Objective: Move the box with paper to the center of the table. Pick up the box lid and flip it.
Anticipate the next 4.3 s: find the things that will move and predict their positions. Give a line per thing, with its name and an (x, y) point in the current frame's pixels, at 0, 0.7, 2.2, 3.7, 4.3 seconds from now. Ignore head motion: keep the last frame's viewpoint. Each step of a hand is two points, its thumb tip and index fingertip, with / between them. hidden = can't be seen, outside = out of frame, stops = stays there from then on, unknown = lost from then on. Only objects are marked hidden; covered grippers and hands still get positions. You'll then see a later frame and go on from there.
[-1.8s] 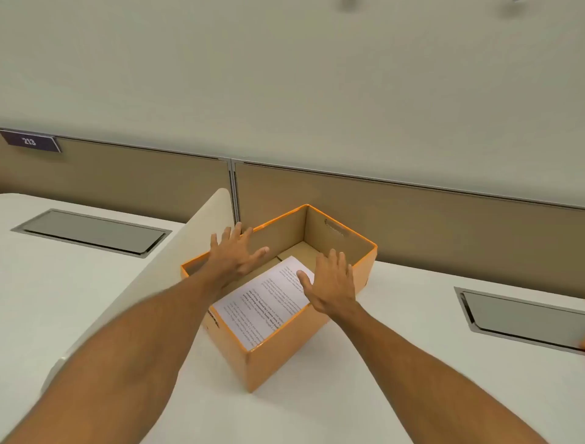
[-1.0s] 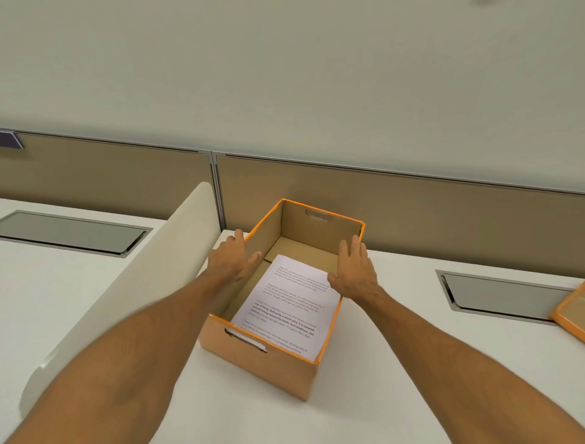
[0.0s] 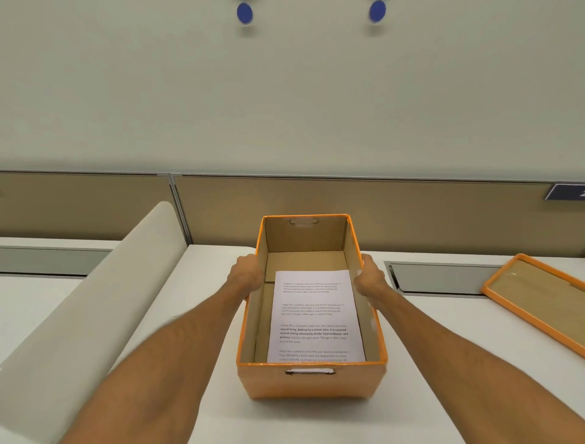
orange cardboard box with paper: (311, 307) (428, 356) (427, 384) stops
orange box lid: (541, 300) (541, 300) (541, 300) outside outside
left hand: (251, 275)/(253, 273) (355, 312)/(354, 310) (551, 307)/(515, 271) (569, 337)/(535, 310) (545, 337)/(516, 304)
right hand: (358, 280)/(359, 260) (492, 327)/(481, 302) outside outside outside

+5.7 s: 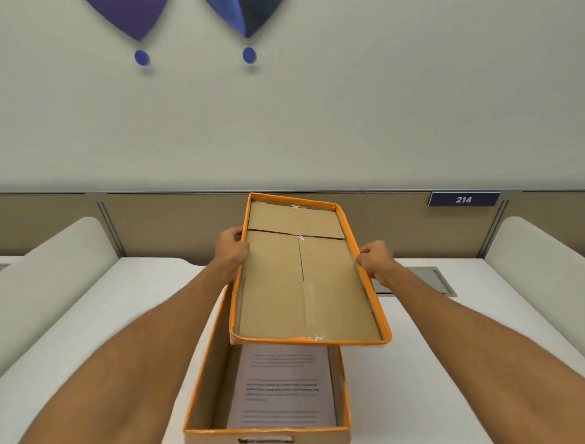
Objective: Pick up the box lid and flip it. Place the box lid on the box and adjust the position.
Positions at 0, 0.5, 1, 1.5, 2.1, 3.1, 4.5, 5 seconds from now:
orange box lid: (304, 273) (227, 276) (242, 271) (252, 236) (251, 250) (269, 312) (261, 349) (264, 348)
left hand: (242, 244)/(246, 232) (190, 224)/(200, 212) (242, 197)/(217, 186) (231, 205)/(233, 212) (191, 235)/(198, 249) (217, 280)/(218, 276) (227, 318)/(216, 311) (232, 315)/(220, 297)
right hand: (357, 260)/(353, 263) (292, 261)/(298, 264) (229, 177)/(235, 193) (269, 170)/(270, 178) (307, 196)/(302, 202) (311, 277)/(316, 277) (303, 325)/(324, 313) (302, 317)/(324, 306)

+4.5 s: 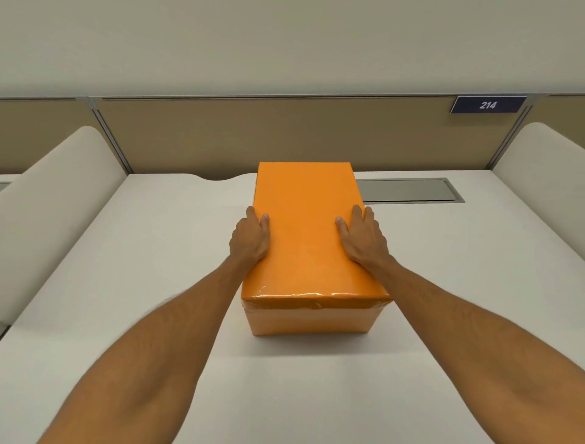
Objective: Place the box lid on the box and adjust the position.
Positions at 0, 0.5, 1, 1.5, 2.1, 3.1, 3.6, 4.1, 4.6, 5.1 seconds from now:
orange cardboard box with paper: (313, 321) (313, 321) (313, 321) (313, 321) (313, 322) (260, 295) (158, 281) (124, 265) (115, 252) (111, 246)
orange box lid: (308, 233) (310, 235) (312, 242) (313, 244) (310, 238) (251, 215) (165, 208) (136, 200) (130, 190) (128, 186)
left hand: (266, 214)/(252, 210) (269, 212)/(253, 198) (295, 195)/(277, 178) (297, 198)/(279, 181) (279, 207)/(248, 209) (210, 188)/(190, 192) (128, 178)/(105, 180) (105, 174)/(94, 176) (100, 166)/(88, 168) (98, 162)/(87, 164)
right hand: (339, 218)/(355, 210) (337, 212)/(354, 203) (321, 186)/(337, 177) (321, 194)/(336, 181) (336, 210)/(364, 205) (268, 185)/(293, 181) (183, 180)/(216, 179) (152, 173)/(187, 172) (146, 167)/(182, 167) (144, 163)/(181, 163)

